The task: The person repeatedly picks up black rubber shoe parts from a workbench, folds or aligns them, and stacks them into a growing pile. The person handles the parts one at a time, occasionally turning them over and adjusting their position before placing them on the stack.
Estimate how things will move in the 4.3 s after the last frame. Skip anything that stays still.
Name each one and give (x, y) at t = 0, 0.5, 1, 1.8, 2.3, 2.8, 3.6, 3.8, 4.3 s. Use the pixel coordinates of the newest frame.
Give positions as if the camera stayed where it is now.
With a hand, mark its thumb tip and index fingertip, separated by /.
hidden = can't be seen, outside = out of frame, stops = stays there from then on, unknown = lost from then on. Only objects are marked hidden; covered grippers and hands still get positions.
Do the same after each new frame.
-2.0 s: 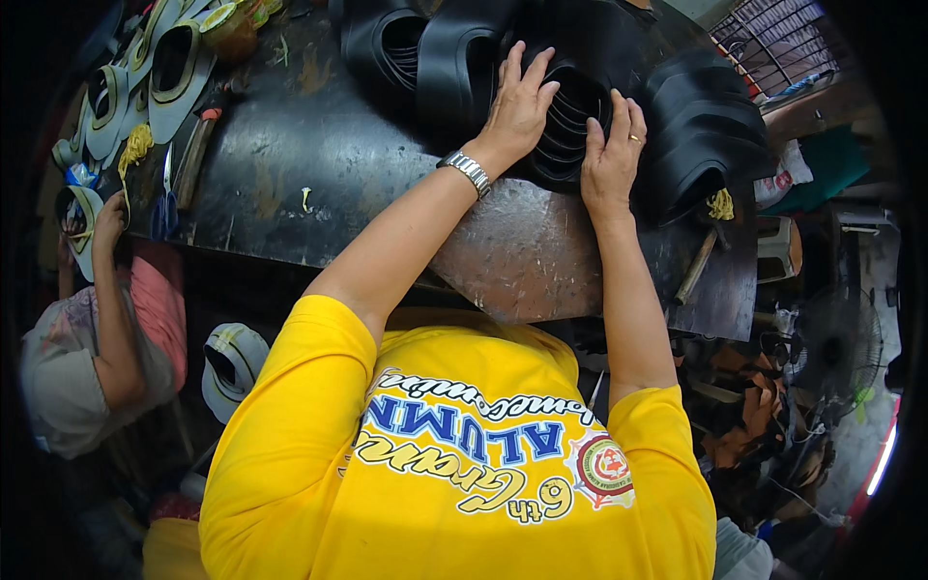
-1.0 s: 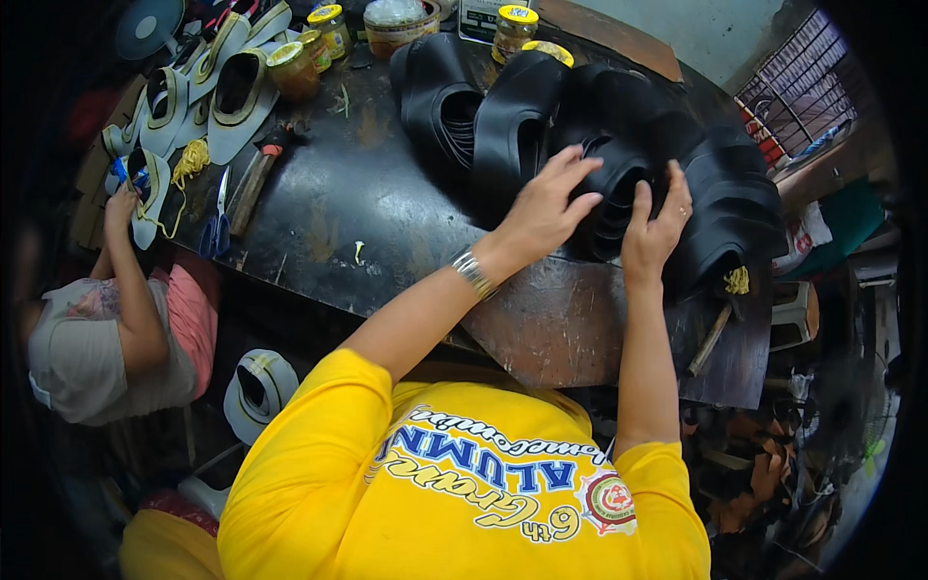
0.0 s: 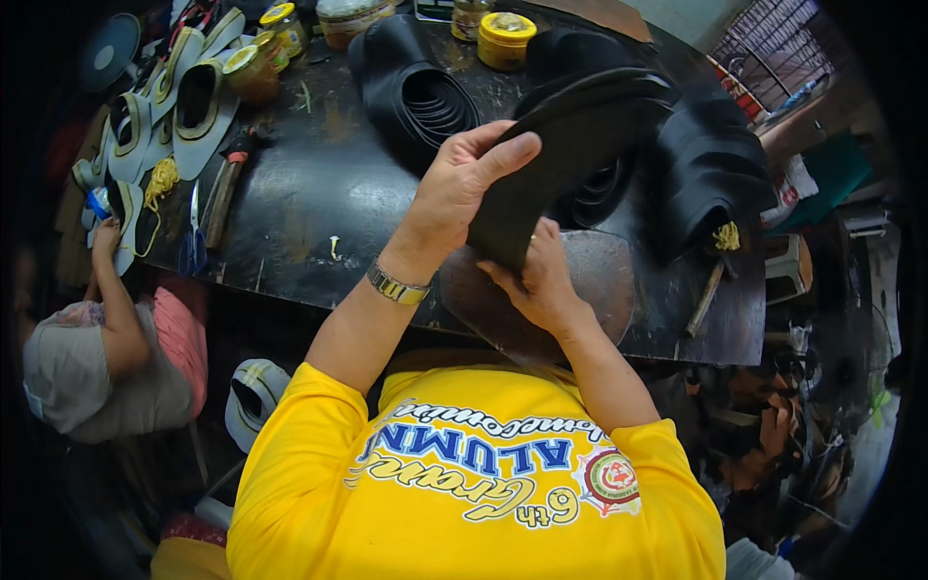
stack of black shoe uppers: (558, 152) (673, 160) (585, 151) (564, 137) (588, 161) (589, 123) (588, 103) (583, 101) (581, 113)
left hand: (521, 132)/(541, 127) (591, 137)/(626, 123) (547, 102)/(563, 104) (530, 101)/(550, 99) (530, 96)/(554, 100) (586, 146)/(549, 91) (583, 128)/(573, 85) (583, 137)/(565, 102) (373, 114)/(365, 110)
right hand: (489, 266)/(490, 235) (628, 208)/(637, 195) (535, 223)/(563, 201) (521, 238)/(541, 206) (539, 229)/(564, 217) (545, 200)/(582, 154) (564, 171)/(588, 123) (564, 168)/(593, 123) (446, 173)/(466, 96)

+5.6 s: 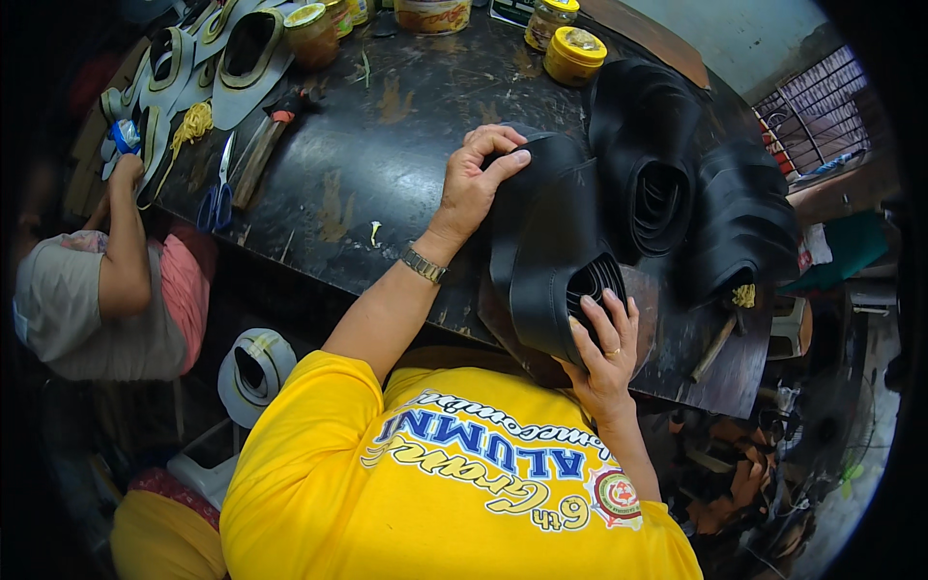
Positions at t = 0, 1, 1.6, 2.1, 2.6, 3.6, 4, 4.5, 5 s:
stack of black shoe uppers: (554, 246) (567, 250) (567, 247) (572, 241) (564, 237) (576, 227) (577, 220) stops
left hand: (524, 157)/(521, 158) (538, 194)/(526, 183) (540, 208)/(532, 198) (564, 228)/(546, 213) (545, 218)/(498, 142) (546, 217)/(513, 184) (547, 235)/(512, 214) (541, 228)/(522, 215) (523, 204)/(517, 188)
right hand: (554, 348)/(561, 321) (557, 352)/(567, 343) (555, 355)/(570, 346) (559, 362)/(574, 348) (563, 363)/(579, 343) (571, 383)/(594, 366) stops

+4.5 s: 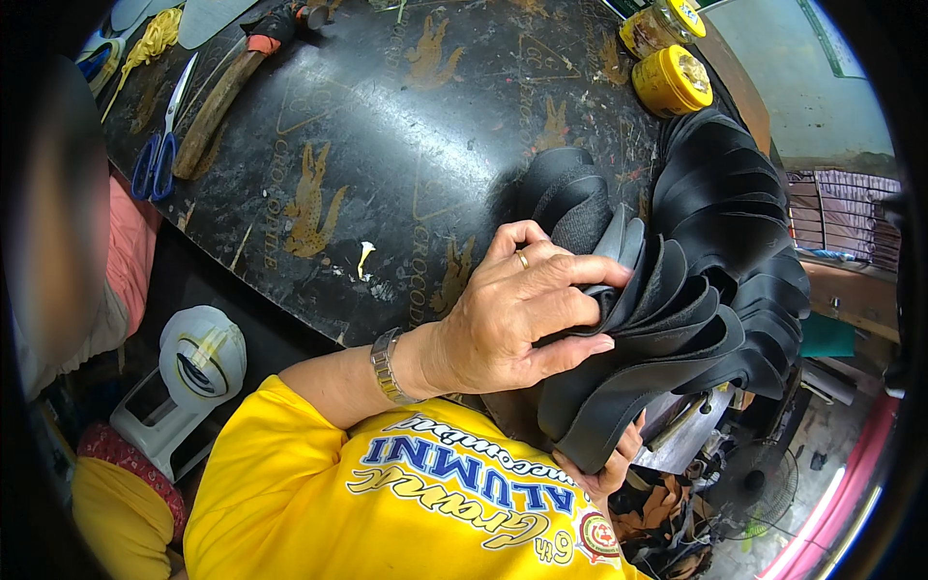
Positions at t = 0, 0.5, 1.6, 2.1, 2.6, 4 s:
stack of black shoe uppers: (624, 307) (626, 307) (627, 315) (626, 318) (626, 317) (657, 390)
left hand: (598, 347)/(583, 325) (589, 310)/(586, 277) (591, 321)/(576, 255) (579, 313)/(583, 250) (590, 341)/(633, 263) (603, 486)/(641, 347)
right hand: (551, 443)/(582, 445) (548, 445)/(577, 445) (554, 458)/(621, 417) (552, 460)/(613, 420) (550, 467)/(616, 424) (549, 489)/(627, 459)

